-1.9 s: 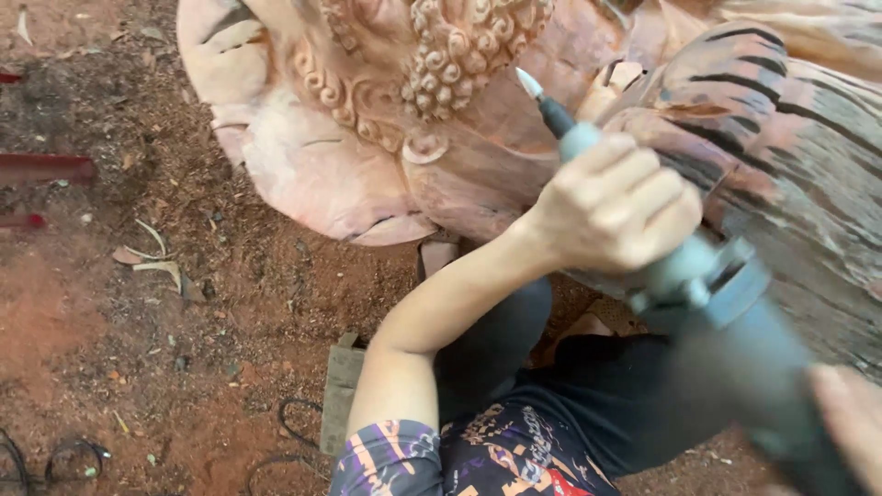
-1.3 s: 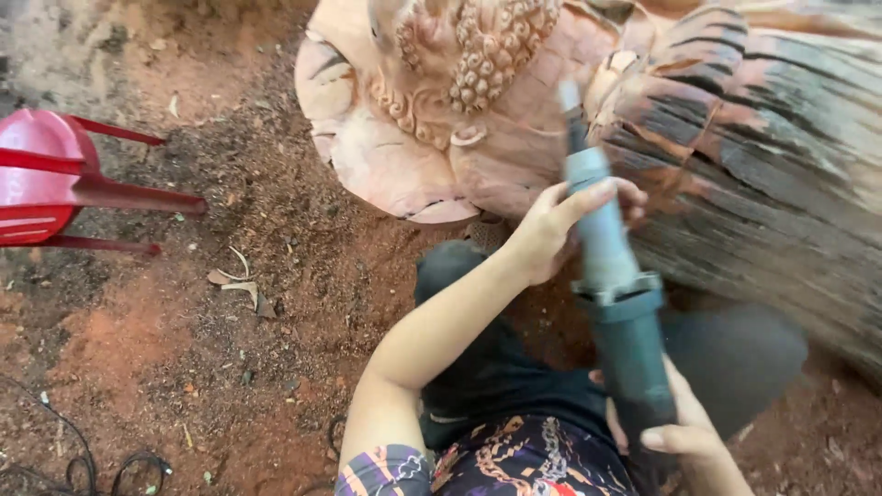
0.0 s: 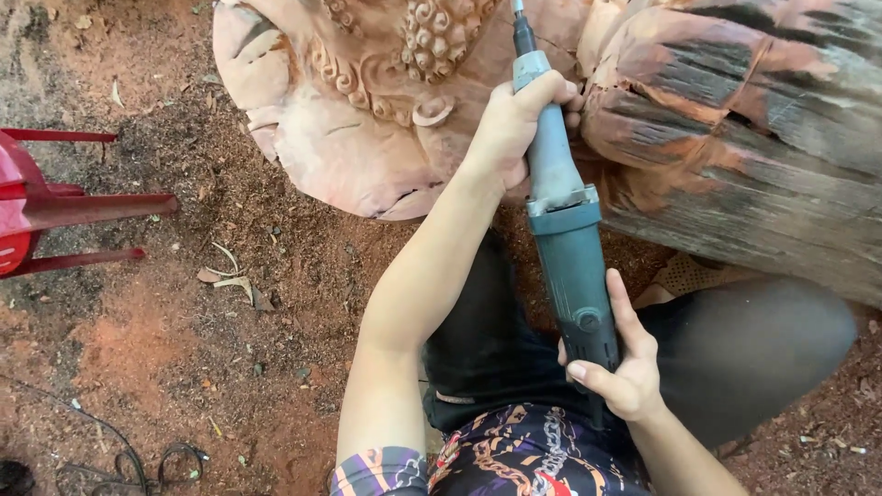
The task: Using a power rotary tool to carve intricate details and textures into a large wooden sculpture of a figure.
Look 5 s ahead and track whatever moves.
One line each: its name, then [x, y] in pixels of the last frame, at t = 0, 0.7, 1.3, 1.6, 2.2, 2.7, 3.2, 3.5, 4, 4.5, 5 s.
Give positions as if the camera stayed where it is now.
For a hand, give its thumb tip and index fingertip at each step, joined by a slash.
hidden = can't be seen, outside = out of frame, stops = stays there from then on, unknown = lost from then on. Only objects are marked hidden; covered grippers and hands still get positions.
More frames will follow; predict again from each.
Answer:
teal and gray rotary grinder: [564, 211] [560, 214] [566, 213] [558, 209] [541, 207] [545, 205] [546, 205] [540, 215] stops
left hand: [562, 89]/[569, 88] [548, 93]/[563, 93] [547, 94]/[566, 91] [544, 91]/[558, 94] [537, 89]/[548, 94] [538, 88]/[552, 93] [533, 90]/[549, 93] [537, 99]/[544, 109] [526, 98]/[538, 103] [525, 102]/[535, 108] [520, 103]/[532, 107]
right hand: [576, 374]/[612, 271] [585, 379]/[614, 273] [595, 373]/[624, 269] [585, 375]/[619, 266] [554, 364]/[592, 263] [566, 368]/[598, 262] [573, 368]/[601, 263] [557, 375]/[593, 274] [550, 371]/[584, 271] [553, 375]/[585, 272] [561, 377]/[590, 272]

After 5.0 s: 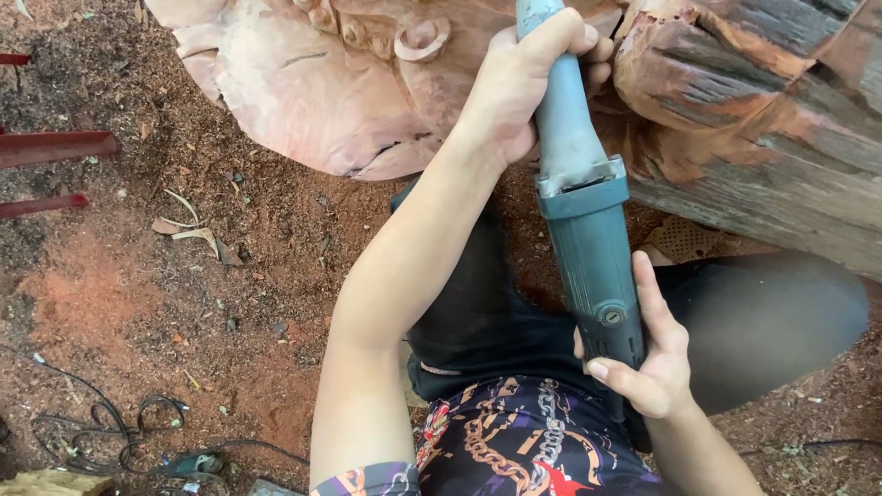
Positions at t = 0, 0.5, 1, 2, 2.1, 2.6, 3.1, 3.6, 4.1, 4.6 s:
teal and gray rotary grinder: [583, 190] [587, 195] [594, 196] [583, 197] [582, 196] [586, 196] [591, 198] [596, 194] [600, 198] [602, 211]
left hand: [579, 35]/[591, 40] [577, 42]/[588, 44] [579, 46]/[594, 46] [565, 48]/[582, 52] [565, 50]/[582, 53] [560, 53]/[579, 53] [556, 52]/[576, 52] [555, 49]/[570, 48] [556, 55]/[572, 50] [562, 65]/[577, 63]
right hand: [597, 374]/[639, 257] [616, 373]/[648, 257] [628, 372]/[659, 255] [613, 369]/[643, 257] [615, 372]/[642, 258] [630, 377]/[653, 259] [645, 378]/[661, 256] [657, 368]/[669, 246] [664, 367]/[676, 244] [646, 360]/[674, 255]

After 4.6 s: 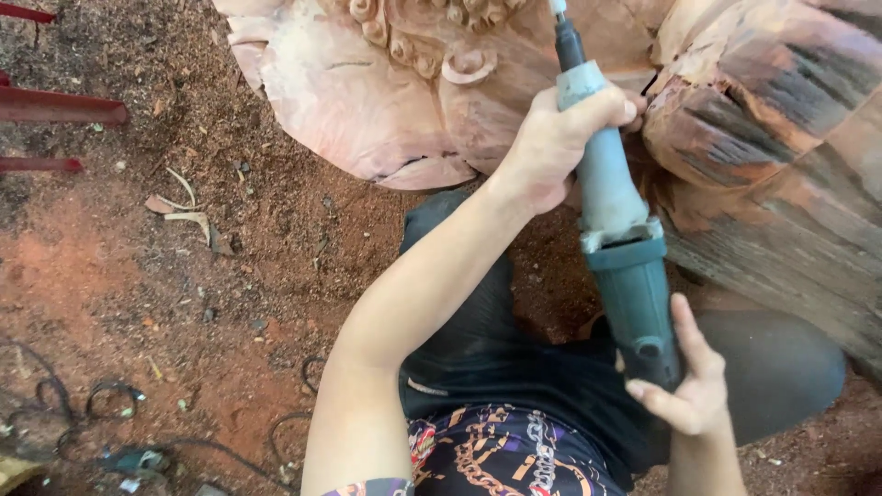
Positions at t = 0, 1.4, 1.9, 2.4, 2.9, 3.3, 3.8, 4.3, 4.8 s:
teal and gray rotary grinder: [623, 247] [611, 236] [614, 236] [609, 232] [606, 236] [613, 233] [621, 232] [665, 202] [656, 196]
left hand: [620, 108]/[630, 109] [597, 104]/[608, 108] [593, 106]/[621, 102] [585, 107]/[611, 103] [592, 109]/[611, 110] [584, 109]/[603, 107] [585, 111]/[608, 107] [598, 85]/[614, 79] [592, 79]/[603, 76]
right hand: [636, 394]/[677, 298] [637, 401]/[670, 292] [644, 395]/[677, 290] [651, 406]/[678, 292] [628, 404]/[666, 294] [657, 414]/[684, 289] [674, 414]/[696, 284] [743, 352]/[769, 254] [738, 345]/[763, 246]

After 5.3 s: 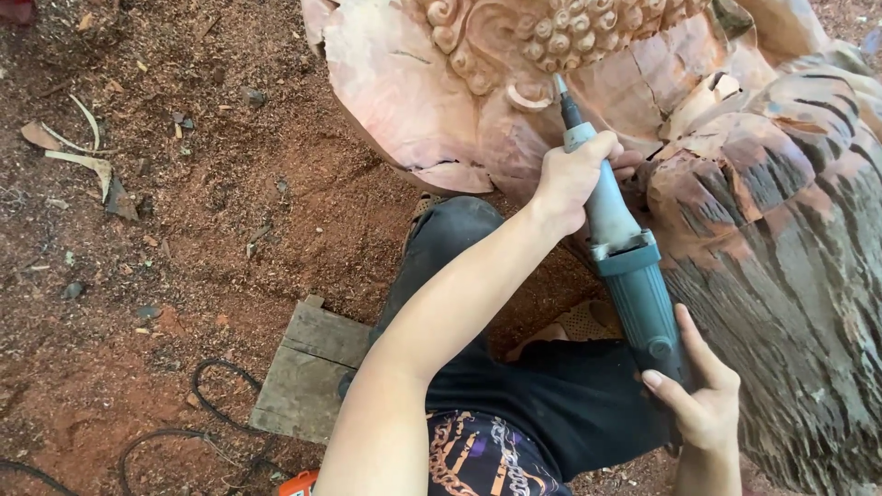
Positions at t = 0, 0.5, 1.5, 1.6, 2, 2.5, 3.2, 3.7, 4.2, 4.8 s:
teal and gray rotary grinder: [626, 255] [620, 292] [614, 273] [604, 280] [586, 300] [586, 296] [593, 295] [604, 305] [593, 266] [584, 260]
left hand: [612, 147]/[619, 150] [626, 183]/[630, 186] [628, 166]/[631, 172] [634, 175]/[634, 181] [643, 203]/[643, 193] [617, 205]/[621, 196] [612, 202]/[619, 196] [633, 212]/[642, 199] [645, 186]/[639, 188] [640, 176]/[634, 172]
right hand: [650, 384]/[681, 314] [627, 417]/[666, 346] [605, 405]/[650, 335] [583, 406]/[627, 337] [566, 406]/[595, 343] outside/[676, 494] [691, 441]/[696, 436] [610, 435]/[592, 326] [566, 387]/[531, 342] [550, 378]/[533, 324]

